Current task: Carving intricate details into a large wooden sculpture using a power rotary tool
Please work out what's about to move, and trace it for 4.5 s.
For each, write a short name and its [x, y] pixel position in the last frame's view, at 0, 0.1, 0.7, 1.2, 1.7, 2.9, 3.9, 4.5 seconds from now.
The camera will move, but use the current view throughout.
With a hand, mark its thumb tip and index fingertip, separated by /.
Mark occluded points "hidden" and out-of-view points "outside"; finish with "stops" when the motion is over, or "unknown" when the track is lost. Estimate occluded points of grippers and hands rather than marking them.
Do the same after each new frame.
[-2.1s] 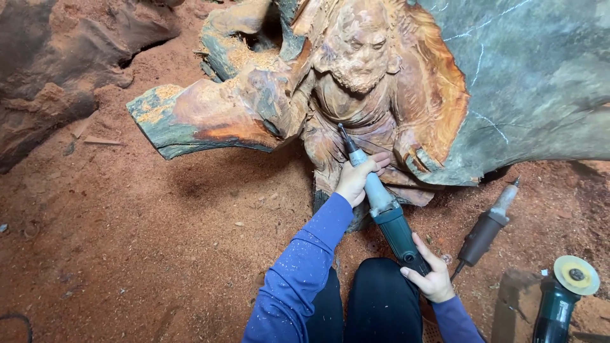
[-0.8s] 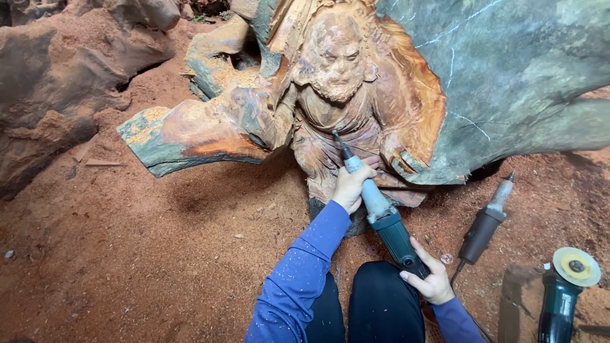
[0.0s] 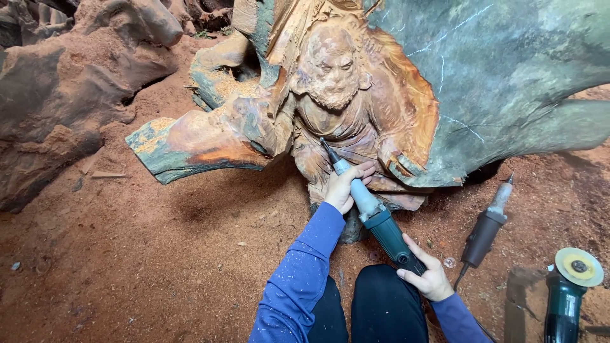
teal and grey rotary die grinder: [376, 216] [378, 218] [390, 241] [368, 219] [358, 208] [362, 210] [365, 212] [368, 215]
left hand: [360, 174]/[368, 164] [364, 173]/[369, 164] [379, 194]/[373, 190] [353, 170]/[362, 164] [343, 162]/[352, 159] [346, 165]/[356, 160] [349, 167]/[356, 163] [354, 167]/[361, 159]
right hand: [403, 276]/[404, 237] [403, 277]/[406, 239] [415, 311]/[422, 267] [395, 287]/[400, 244] [381, 275]/[387, 232] [386, 277]/[393, 234] [389, 277]/[395, 235] [391, 279]/[398, 238]

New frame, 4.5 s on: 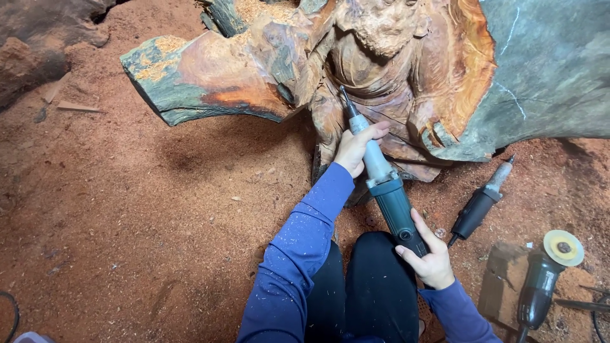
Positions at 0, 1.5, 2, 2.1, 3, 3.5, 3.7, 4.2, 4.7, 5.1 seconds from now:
teal and grey rotary die grinder: [386, 186] [389, 186] [389, 189] [386, 187] [385, 186] [387, 191] [392, 202] [390, 209] [390, 204] [390, 191]
left hand: [380, 132]/[386, 125] [381, 134]/[387, 127] [387, 132]/[385, 132] [378, 134]/[384, 131] [375, 137]/[383, 135] [378, 139]/[386, 134] [390, 145]/[385, 140] [381, 150]/[380, 148] [380, 145]/[377, 143] [379, 134]/[373, 138]
right hand: [400, 252]/[413, 212] [402, 253]/[416, 214] [403, 255]/[417, 216] [401, 253]/[413, 214] [401, 255]/[411, 213] [403, 261]/[413, 219] [405, 272]/[418, 231] outside [420, 246]/[425, 208] [413, 253]/[415, 208]

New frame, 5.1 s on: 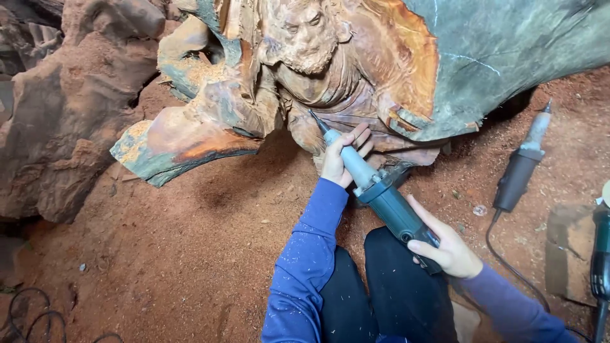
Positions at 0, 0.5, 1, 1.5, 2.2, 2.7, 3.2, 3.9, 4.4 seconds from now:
teal and grey rotary die grinder: [376, 190] [369, 184] [372, 186] [406, 204] [425, 148] [425, 147] [427, 151] [424, 159] [425, 162]
left hand: [351, 137]/[347, 143] [349, 133]/[351, 137] [356, 134]/[357, 136] [390, 146]/[395, 138] [401, 83]/[408, 83] [398, 84]/[407, 83] [397, 91]/[405, 83] [396, 99]/[402, 93] [397, 104]/[409, 90]
right hand: [410, 248]/[408, 201] [398, 240]/[399, 195] [401, 240]/[402, 198] [437, 277]/[437, 218] [461, 233]/[471, 179] [465, 233]/[474, 176] [468, 238]/[477, 180] [466, 246]/[474, 188] [469, 249]/[475, 191]

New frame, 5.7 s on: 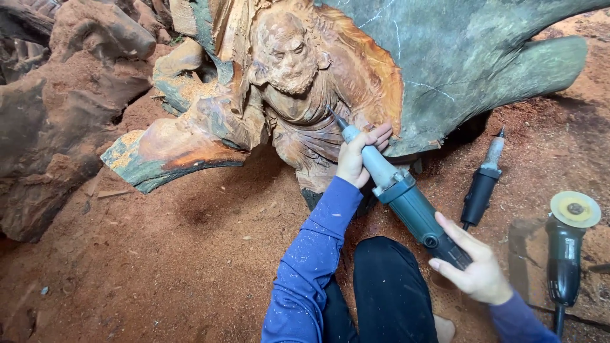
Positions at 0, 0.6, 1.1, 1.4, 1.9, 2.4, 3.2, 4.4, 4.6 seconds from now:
teal and grey rotary die grinder: [396, 190] [394, 185] [394, 188] [395, 188] [390, 201] [370, 192] stops
left hand: [371, 139]/[381, 128] [368, 138]/[373, 129] [366, 142]/[382, 129] [365, 144]/[381, 130] [370, 153]/[371, 149] [361, 145]/[356, 145] [359, 150]/[354, 139] stops
right hand: [434, 266]/[438, 216] [435, 262]/[435, 212] [436, 262]/[435, 214] [438, 262]/[436, 214] [420, 263]/[419, 211] [377, 245]/[385, 212] [380, 245]/[386, 214] stops

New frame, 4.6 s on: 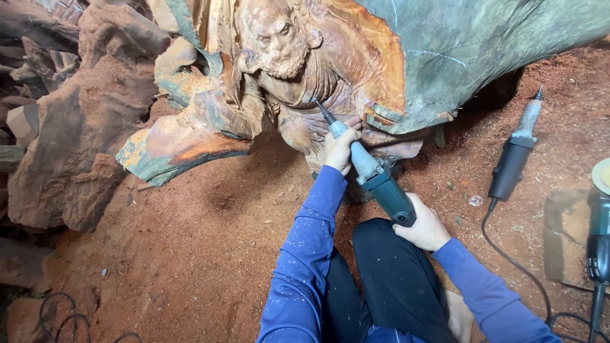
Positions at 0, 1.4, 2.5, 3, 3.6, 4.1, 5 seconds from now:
teal and grey rotary die grinder: [375, 178] [372, 180] [374, 179] [372, 179] [369, 179] [361, 177] [360, 178]
left hand: [360, 134]/[356, 117] [355, 140]/[358, 130] [355, 139]/[358, 122] [351, 139]/[354, 122] [347, 139]/[352, 130] [339, 138]/[348, 120] [340, 136]/[352, 122]
right hand: [391, 229]/[397, 197] [391, 230]/[397, 199] [394, 230]/[400, 197] [391, 227]/[398, 196] [390, 227]/[397, 196] [383, 228]/[387, 183] [378, 229]/[383, 184]

